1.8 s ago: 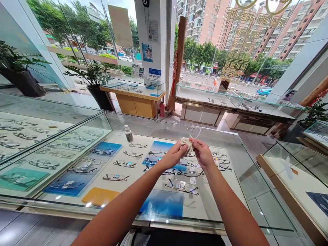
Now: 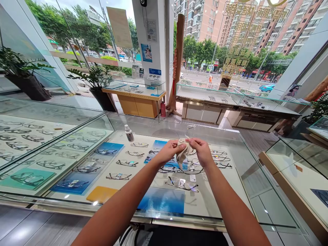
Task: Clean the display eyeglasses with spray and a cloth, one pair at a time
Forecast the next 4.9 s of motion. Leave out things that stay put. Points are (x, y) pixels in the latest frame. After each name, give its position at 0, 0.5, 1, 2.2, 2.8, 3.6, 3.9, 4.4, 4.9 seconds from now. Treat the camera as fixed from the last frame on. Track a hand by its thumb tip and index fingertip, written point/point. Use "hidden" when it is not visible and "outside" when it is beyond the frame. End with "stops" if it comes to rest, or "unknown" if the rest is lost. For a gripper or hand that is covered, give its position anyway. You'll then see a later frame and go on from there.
clear-framed eyeglasses: (188, 136) (187, 136) (189, 136) (188, 136) (188, 135) (199, 131) stops
beige cleaning cloth: (182, 150) (181, 148) (185, 147) (183, 146) (183, 146) (172, 135) (170, 134) (159, 129) (148, 131)
left hand: (188, 146)/(189, 149) (187, 141)/(189, 145) (189, 150)/(192, 146) (188, 142)/(190, 143) (190, 146)/(191, 143) (170, 128)/(175, 130) (169, 127)/(173, 130) (160, 127)/(159, 126) (149, 134)/(149, 132)
right hand: (189, 140)/(186, 141) (187, 142)/(184, 144) (191, 139)/(186, 140) (189, 140)/(185, 141) (189, 140)/(185, 141) (201, 134)/(198, 134) (201, 134)/(198, 134) (201, 134)/(200, 134) (204, 132)/(200, 134)

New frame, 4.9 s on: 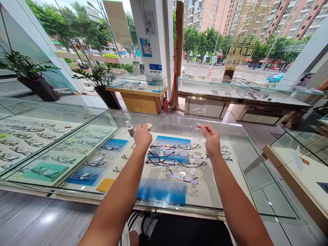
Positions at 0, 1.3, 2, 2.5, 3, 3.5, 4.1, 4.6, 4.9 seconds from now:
clear-framed eyeglasses: (198, 126) (183, 125) (193, 85) (196, 87) (194, 91) (194, 93) (192, 93) stops
beige cleaning cloth: (148, 126) (136, 131) stops
left hand: (149, 130)/(149, 128) (176, 131)/(171, 121) (177, 94)/(157, 59) (179, 101)/(158, 67) (177, 103)/(163, 83) (176, 103)/(164, 92) (178, 102)/(162, 86) (179, 103)/(162, 83) (180, 104)/(161, 83)
right hand: (203, 126)/(198, 129) (189, 135)/(199, 121) (208, 100)/(230, 77) (215, 103)/(243, 76) (213, 105)/(237, 80) (212, 105)/(230, 86) (211, 104)/(227, 88) stops

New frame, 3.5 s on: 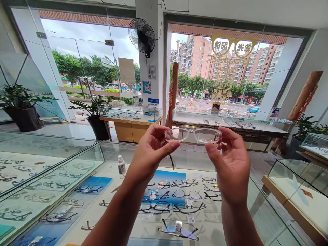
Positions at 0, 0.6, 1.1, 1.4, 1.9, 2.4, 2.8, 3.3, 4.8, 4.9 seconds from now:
left hand: (179, 143)/(168, 133) (180, 142)/(167, 129) (180, 143)/(167, 127) (182, 144)/(166, 128) (185, 145)/(166, 129) (183, 143)/(169, 126) (184, 143)/(175, 127) (185, 142)/(176, 127) (184, 141)/(171, 122) (183, 142)/(171, 123)
right hand: (208, 144)/(219, 128) (207, 144)/(218, 130) (206, 144)/(218, 129) (207, 144)/(216, 128) (208, 143)/(213, 128) (210, 143)/(219, 128) (210, 144)/(223, 128) (209, 146)/(225, 127) (215, 133)/(214, 131) (216, 134)/(214, 131)

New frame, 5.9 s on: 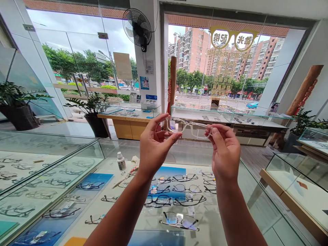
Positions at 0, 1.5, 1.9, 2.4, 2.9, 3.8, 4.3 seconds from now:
clear-framed eyeglasses: (189, 128) (186, 127) (186, 130) (185, 134) (190, 131) (219, 160) (234, 197)
left hand: (183, 135)/(170, 116) (180, 133)/(169, 112) (180, 137)/(172, 114) (185, 143)/(181, 119) (192, 136)/(190, 138) (215, 166)/(210, 170) (227, 200)/(223, 198)
right hand: (214, 129)/(213, 126) (208, 130)/(207, 127) (204, 132)/(201, 129) (192, 139)/(192, 139) (193, 136)/(193, 134) (246, 155)/(248, 155) (253, 157)/(250, 162)

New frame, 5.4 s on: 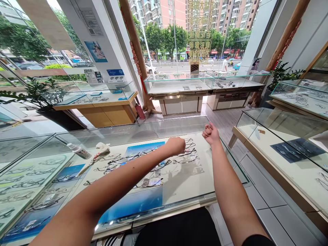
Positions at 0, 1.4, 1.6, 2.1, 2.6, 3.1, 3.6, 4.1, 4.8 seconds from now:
dark thin-framed eyeglasses: hidden (133, 137) (137, 139) (143, 141) (143, 141) (144, 138) (140, 138) (146, 137) (141, 137)
left hand: (183, 152)/(183, 152) (132, 141)/(138, 141) (135, 143)/(140, 143) (140, 146)/(144, 148) (141, 146)/(145, 147) (139, 142)/(142, 143) (138, 141)/(140, 144) (142, 143)/(145, 143) (125, 136)/(130, 136)
right hand: (209, 121)/(208, 127) (143, 138)/(145, 136) (144, 144)/(148, 137) (143, 145)/(150, 138) (144, 145)/(151, 139) (150, 142)/(154, 138) (159, 134)/(159, 136) (145, 139)/(149, 141) (157, 134)/(159, 137)

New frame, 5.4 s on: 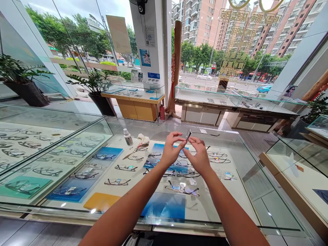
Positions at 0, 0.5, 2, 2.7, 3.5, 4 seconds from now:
dark thin-framed eyeglasses: (189, 138) (189, 140) (201, 138) (194, 143) (194, 143) (198, 140)
small spray bottle: (128, 138) (128, 138) (141, 127) (172, 141) (179, 144) (186, 149)
left hand: (185, 141)/(186, 142) (188, 145)/(187, 145) (148, 124)/(144, 121) (169, 130)/(176, 145) (185, 141)/(181, 149) (192, 149)/(188, 154)
right hand: (185, 149)/(185, 139) (186, 147)/(184, 142) (197, 141)/(195, 139) (192, 144)/(189, 147) (192, 144)/(189, 148) (197, 140)/(194, 144)

